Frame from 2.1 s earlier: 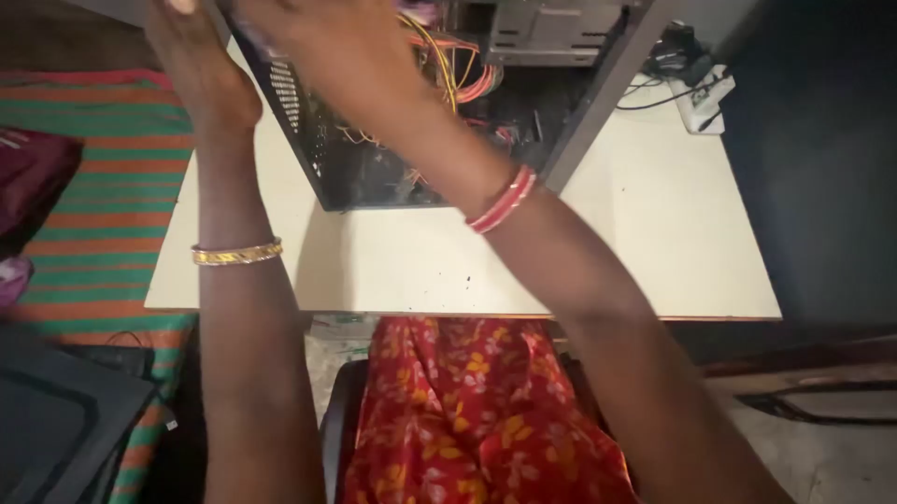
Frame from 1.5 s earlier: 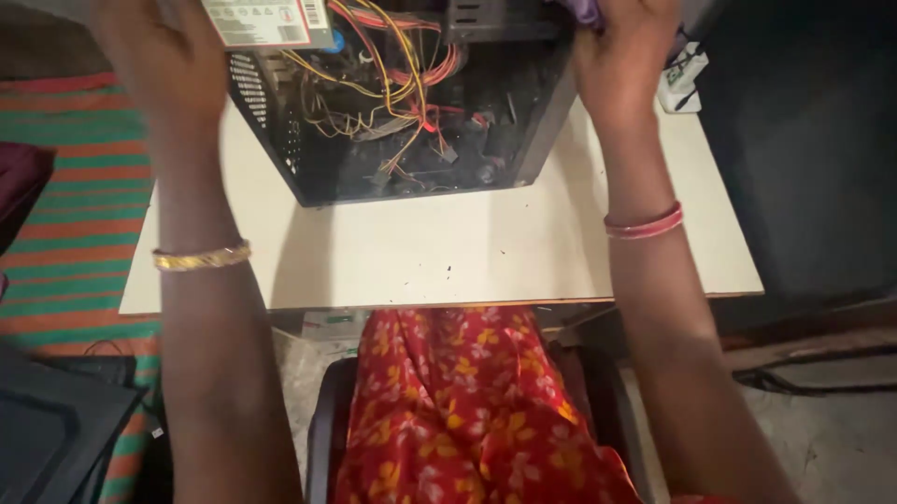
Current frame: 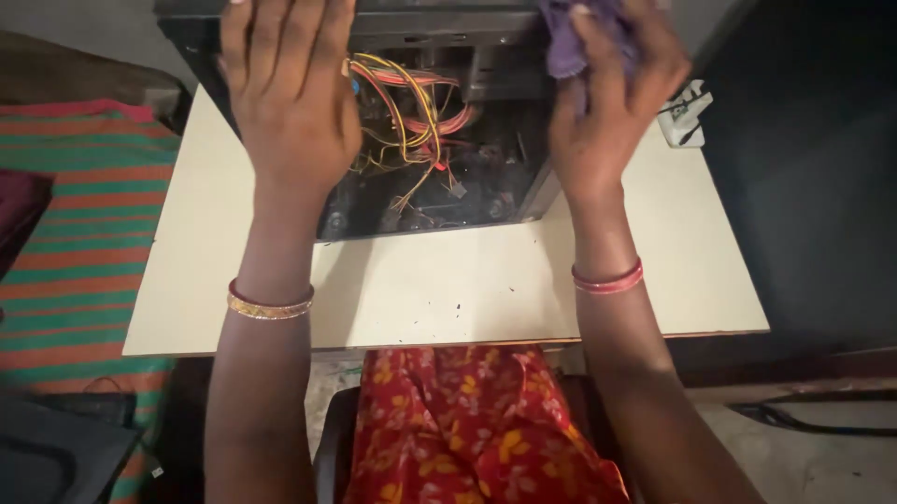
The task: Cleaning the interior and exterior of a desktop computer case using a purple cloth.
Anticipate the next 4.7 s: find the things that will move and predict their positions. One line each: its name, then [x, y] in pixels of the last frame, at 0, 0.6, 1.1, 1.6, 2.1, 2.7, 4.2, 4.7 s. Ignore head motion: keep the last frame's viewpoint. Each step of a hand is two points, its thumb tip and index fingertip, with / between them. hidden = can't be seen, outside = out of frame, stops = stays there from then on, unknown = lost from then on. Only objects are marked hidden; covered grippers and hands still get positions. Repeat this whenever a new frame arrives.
purple cloth: [586, 36] [580, 48] [576, 45] [501, 56] [467, 70] [521, 90] [483, 53] [503, 51]
left hand: [336, 75]/outside [367, 79]/outside [345, 92]/[325, 26] [331, 79]/[334, 12] [342, 78]/[337, 9] [334, 81]/[334, 9] [368, 88]/[353, 3] [343, 87]/[319, 4]
right hand: [569, 68]/[563, 26] [568, 79]/[571, 36] [566, 93]/[574, 33] [507, 101]/[489, 56] [490, 114]/[466, 79] [532, 123]/[520, 87] [503, 106]/[484, 53] [511, 101]/[498, 56]

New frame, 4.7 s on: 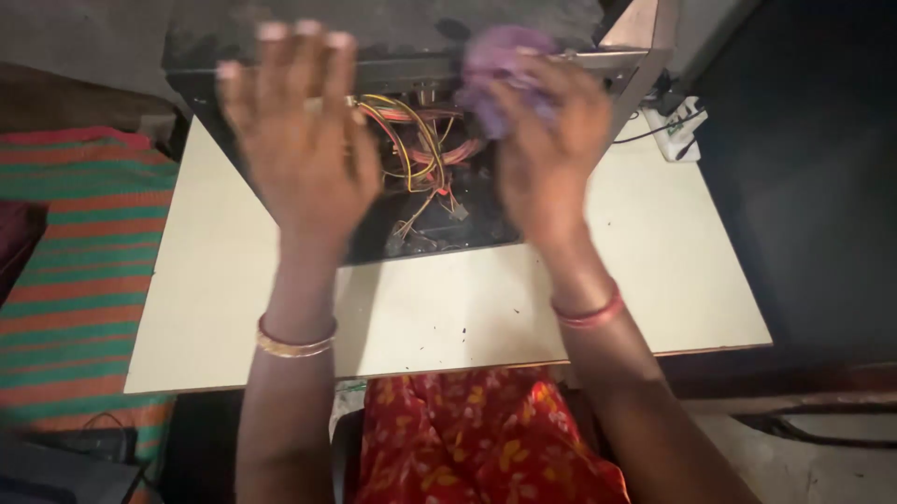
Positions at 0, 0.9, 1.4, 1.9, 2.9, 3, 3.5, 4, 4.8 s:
black desktop computer case: [421, 126] [435, 172] [457, 221] [446, 200] [449, 207] [447, 204] [431, 198] [439, 200] [448, 207]
purple cloth: [505, 77] [639, 151] [599, 134] [584, 122] [504, 270] [486, 270] [474, 74] [479, 257] [567, 143]
left hand: [348, 115]/[324, 37] [248, 226]/[274, 181] [276, 195]/[313, 208] [277, 160]/[304, 169] [457, 301]/[439, 307] [464, 299]/[443, 310] [456, 312]/[445, 263] [469, 340]/[449, 309] [471, 333]/[432, 330]
right hand: [513, 124]/[500, 82] [587, 172]/[638, 125] [569, 160]/[597, 131] [553, 147]/[577, 117] [491, 292]/[493, 246] [494, 290]/[489, 241] [493, 109]/[475, 63] [499, 278]/[475, 234] [600, 152]/[571, 135]

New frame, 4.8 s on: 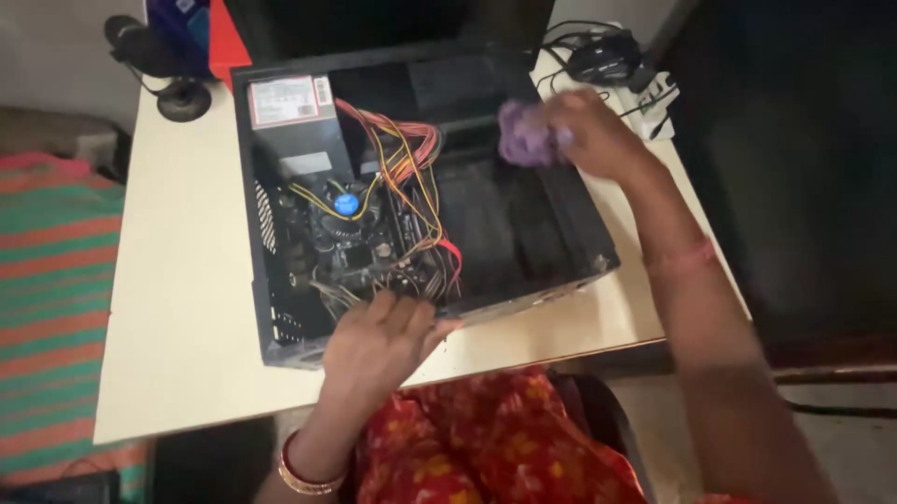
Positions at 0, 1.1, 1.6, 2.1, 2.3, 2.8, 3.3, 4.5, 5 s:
black desktop computer case: [421, 204] [365, 213] stops
purple cloth: [530, 133] [543, 158] [381, 38] [493, 29] [473, 32] [276, 65] [220, 152] [345, 185] [232, 74]
left hand: [456, 326]/[416, 328] [290, 166]/[257, 110] [340, 95]/[319, 28] [474, 39]/[469, 18] [457, 30]/[456, 26] [251, 66]/[251, 51] [212, 154]/[206, 153] [316, 199]/[309, 181] [214, 90]/[220, 81]
right hand: [562, 139]/[534, 125] [575, 175]/[542, 147] [398, 47]/[374, 17] [484, 33]/outside [474, 41]/[472, 15] [294, 82]/[281, 47] [238, 152]/[207, 131] [367, 205]/[311, 151] [254, 89]/[212, 43]

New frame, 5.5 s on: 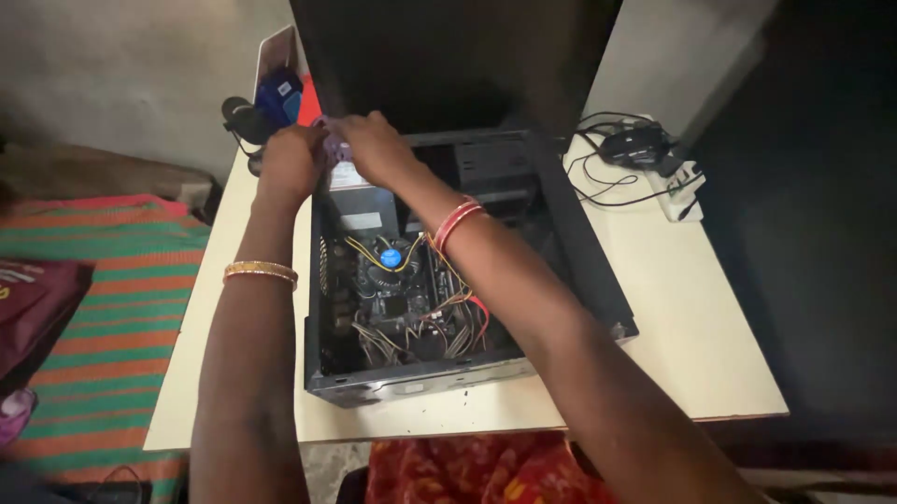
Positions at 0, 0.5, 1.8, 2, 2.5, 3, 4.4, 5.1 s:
purple cloth: [334, 143] [348, 177] [496, 149] [513, 147] [557, 199] [592, 292] [565, 355] [272, 371]
left hand: [325, 152]/[327, 137] [320, 182]/[325, 177] [469, 152]/[472, 144] [492, 155]/[493, 145] [543, 215]/[540, 198] [560, 301]/[558, 288] [522, 403]/[544, 364] [263, 434]/[274, 384]
right hand: [356, 145]/[328, 121] [360, 172]/[345, 168] [508, 157]/[493, 138] [521, 151]/[512, 134] [577, 202]/[560, 181] [606, 307]/[592, 269] [606, 398]/[570, 343] [316, 426]/[287, 369]

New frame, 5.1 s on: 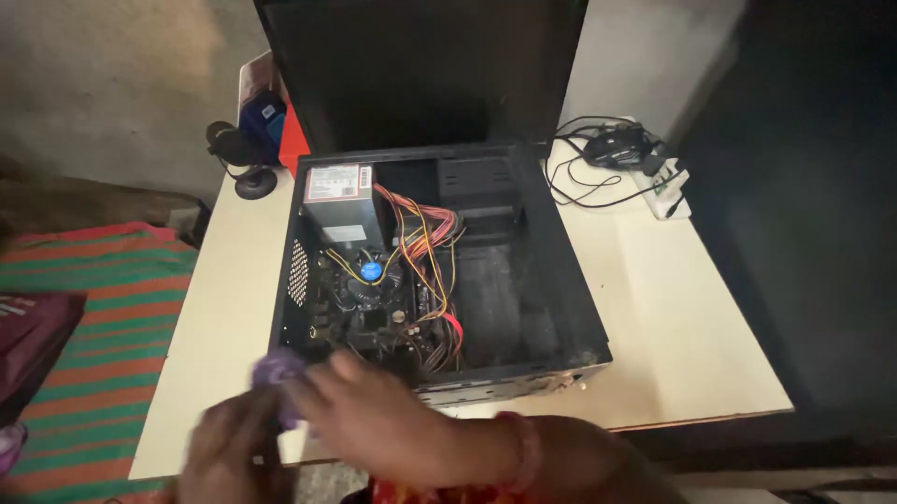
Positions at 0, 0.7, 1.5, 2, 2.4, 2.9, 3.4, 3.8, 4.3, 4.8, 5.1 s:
purple cloth: [280, 381] [522, 359] [431, 143] [473, 150] [471, 152] [471, 167] [472, 178] [473, 151] [458, 150] [354, 143] [369, 159]
left hand: [272, 444]/[281, 396] [507, 400]/[522, 355] [435, 174]/[444, 150] [460, 164]/[467, 148] [459, 153]/[458, 149] [450, 161]/[454, 156] [452, 170]/[454, 164] [472, 179]/[467, 120] [445, 161]/[456, 136] [347, 158]/[342, 143] [347, 177]/[349, 153]
right hand: [322, 428]/[295, 375] [563, 395]/[539, 349] [455, 166]/[443, 148] [493, 167]/[479, 151] [486, 160]/[475, 148] [482, 161]/[470, 151] [478, 175]/[466, 159] [463, 146]/[459, 119] [475, 172]/[472, 154] [472, 172]/[464, 157] [471, 174]/[464, 158]

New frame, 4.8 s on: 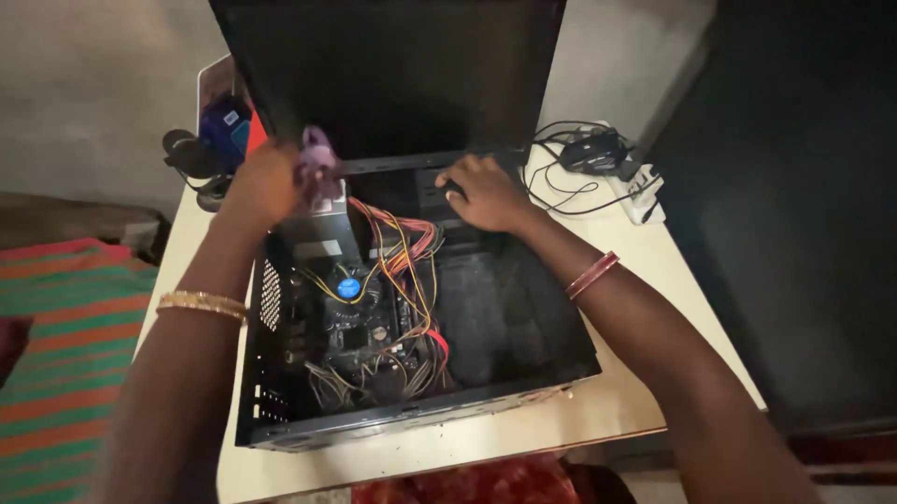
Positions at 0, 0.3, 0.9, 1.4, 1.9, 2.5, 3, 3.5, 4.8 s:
purple cloth: [317, 165] [335, 184] [361, 204] [341, 173] [361, 211] [400, 161] [423, 175] [444, 210] [469, 203]
left hand: [310, 183]/[303, 166] [310, 204]/[311, 177] [325, 206]/[326, 184] [316, 184]/[322, 166] [332, 226]/[338, 192] [397, 184]/[379, 126] [371, 206]/[350, 152] [369, 199]/[351, 152] [352, 204]/[355, 204]
right hand: [451, 197]/[442, 180] [450, 198]/[441, 181] [451, 201]/[437, 183] [453, 216]/[435, 181] [454, 217]/[435, 181] [384, 160]/[386, 128] [422, 180]/[400, 171] [446, 201]/[411, 197] [491, 221]/[475, 217]

